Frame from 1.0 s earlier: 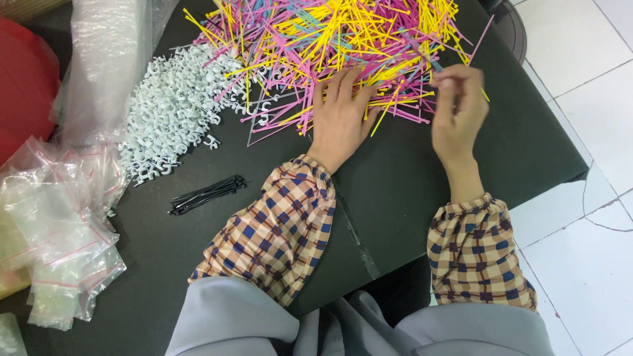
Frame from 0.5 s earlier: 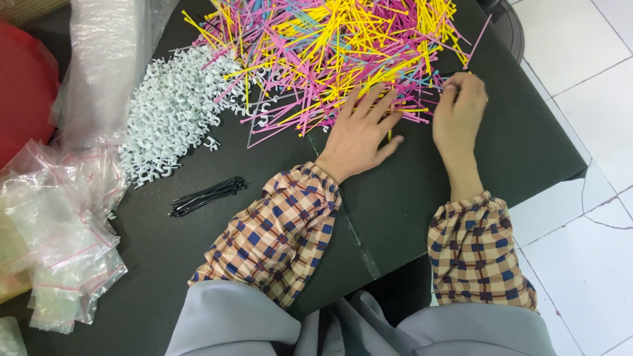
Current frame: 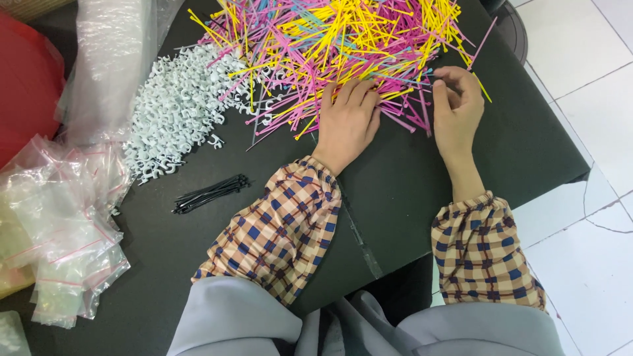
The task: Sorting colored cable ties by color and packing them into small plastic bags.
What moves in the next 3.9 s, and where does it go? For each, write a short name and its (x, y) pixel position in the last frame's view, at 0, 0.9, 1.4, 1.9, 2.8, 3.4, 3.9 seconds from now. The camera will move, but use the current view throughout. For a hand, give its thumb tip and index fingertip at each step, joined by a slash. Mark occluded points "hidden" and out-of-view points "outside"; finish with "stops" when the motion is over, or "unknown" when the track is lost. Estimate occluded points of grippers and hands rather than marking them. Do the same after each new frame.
black cable tie: hidden (408, 108) (405, 126) (429, 142) (199, 151) (187, 195) hidden
left hand: (378, 110)/(376, 97) (406, 121)/(403, 121) (397, 121)/(398, 117) (397, 124)/(414, 107) (186, 195)/(190, 185) (176, 201)/(176, 194) (111, 149)/(104, 135)
right hand: (439, 84)/(436, 75) (424, 114)/(408, 109) (404, 134)/(408, 132) (447, 142)/(443, 141) (210, 149)/(203, 141) (204, 183)/(192, 186) (130, 159)/(114, 142)

